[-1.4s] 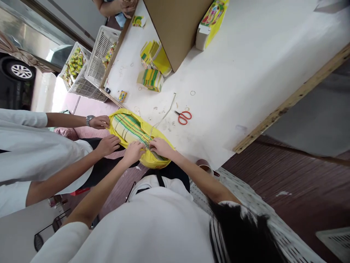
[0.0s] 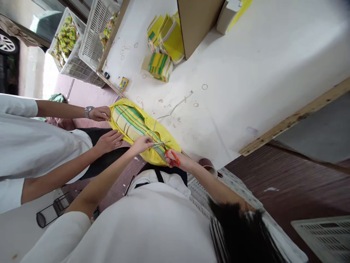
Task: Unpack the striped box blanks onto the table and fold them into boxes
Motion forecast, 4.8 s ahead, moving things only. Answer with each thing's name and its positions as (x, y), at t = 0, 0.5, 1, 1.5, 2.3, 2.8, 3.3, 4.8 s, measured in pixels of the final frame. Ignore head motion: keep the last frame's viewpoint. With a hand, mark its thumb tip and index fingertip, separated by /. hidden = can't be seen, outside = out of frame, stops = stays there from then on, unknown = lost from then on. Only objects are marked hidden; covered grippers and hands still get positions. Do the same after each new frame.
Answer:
red-handled scissors: (171, 156) (158, 154) (160, 154) (158, 154) (183, 155) (203, 138) (220, 124) hidden
pale tie string: (167, 115) (161, 115) (171, 118) (180, 125) (185, 92) (259, 46) (207, 107) hidden
left hand: (153, 144)/(153, 145) (153, 138)/(151, 141) (155, 139)/(153, 142) (156, 139)/(154, 142) (178, 114)/(176, 115) (224, 88)/(223, 93) (181, 130)/(181, 133) unknown
right hand: (165, 151)/(168, 157) (152, 154)/(161, 154) (151, 152)/(160, 154) (149, 151)/(157, 151) (175, 150)/(183, 150) unknown

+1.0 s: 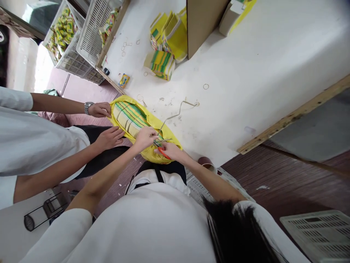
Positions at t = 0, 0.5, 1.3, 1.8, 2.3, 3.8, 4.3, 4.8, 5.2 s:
red-handled scissors: (162, 151) (160, 151) (185, 152) (205, 136) (220, 123) hidden hidden (188, 142) (188, 142)
pale tie string: (174, 115) (183, 122) (189, 89) (266, 45) (211, 105) hidden hidden hidden (157, 139)
left hand: (157, 136)/(155, 139) (159, 136)/(156, 139) (182, 111)/(180, 112) (229, 85)/(228, 90) (185, 127)/(185, 130) unknown
right hand: (153, 150)/(162, 152) (151, 148)/(159, 149) (177, 147)/(186, 148) unknown

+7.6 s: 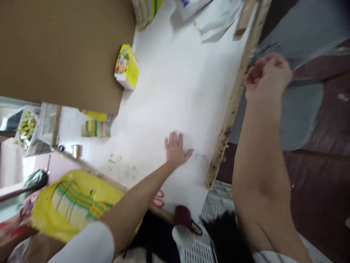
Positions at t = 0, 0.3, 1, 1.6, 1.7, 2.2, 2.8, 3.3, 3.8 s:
yellow woven sack: (82, 206) (82, 206) (95, 215) (100, 210) (101, 207) (93, 219) (96, 212) (98, 205) (89, 223)
left hand: (191, 150)/(180, 134) (173, 151)/(173, 144) (88, 235)/(75, 214) (92, 235)/(88, 235) (94, 231)/(91, 233) (100, 209)/(104, 194) (113, 186)/(119, 179) (115, 183)/(119, 180) (105, 202)/(112, 191)

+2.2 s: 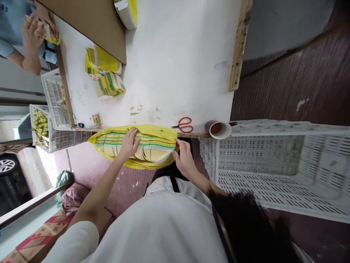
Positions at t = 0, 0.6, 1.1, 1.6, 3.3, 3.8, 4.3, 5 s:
short stack of striped box blanks: (154, 147) (154, 147) (154, 147) (152, 144) hidden (112, 107) (107, 101) (105, 100)
left hand: (139, 138)/(137, 131) (143, 123)/(145, 123) (144, 120)/(145, 123) (141, 130)/(143, 126) unknown
right hand: (174, 150)/(175, 139) (175, 133)/(177, 136) (176, 132)/(177, 135) (165, 142)/(163, 131) unknown

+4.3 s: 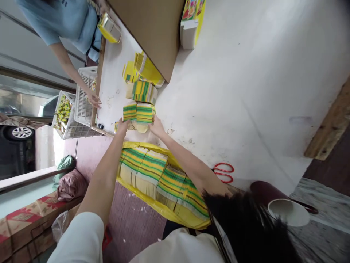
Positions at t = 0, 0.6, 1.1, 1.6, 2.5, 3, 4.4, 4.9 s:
short stack of striped box blanks: (138, 115) (142, 121) stops
long stack of striped box blanks: (142, 169) (141, 169) (140, 166) (142, 165) (143, 161) (136, 168) (131, 107) (132, 104)
left hand: (131, 120)/(124, 116) (125, 156)/(118, 154) (127, 149)/(124, 146) (126, 145)/(125, 143) (124, 144)/(121, 146) (112, 151)/(112, 152) (125, 127)/(129, 129) (146, 163)/(148, 161)
right hand: (150, 124)/(151, 115) (155, 179)/(162, 171) (157, 164)/(161, 164) (152, 155)/(156, 152) (161, 163)/(166, 157) (152, 167)/(161, 156) (127, 82)/(126, 86) (156, 171)/(155, 177)

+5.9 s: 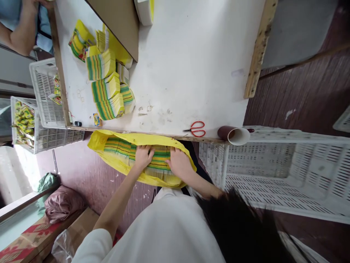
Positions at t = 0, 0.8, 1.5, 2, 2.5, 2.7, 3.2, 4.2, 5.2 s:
long stack of striped box blanks: (160, 161) (165, 158) (170, 158) (167, 162) (165, 161) (165, 160) (165, 160) (159, 159) (156, 165)
left hand: (153, 149)/(154, 146) (180, 144)/(178, 142) (181, 145)/(182, 140) (180, 152)/(179, 147) (177, 159)/(177, 154) (178, 161)/(177, 154) (176, 159)/(175, 149) (135, 143)/(136, 141) (130, 154)/(128, 152)
right hand: (167, 160)/(169, 149) (179, 149)/(179, 143) (194, 151)/(194, 152) (186, 151)/(184, 144) (184, 150)/(183, 153) (182, 149)/(182, 152) (183, 153)/(180, 150) (170, 156)/(171, 147) (171, 184)/(182, 154)

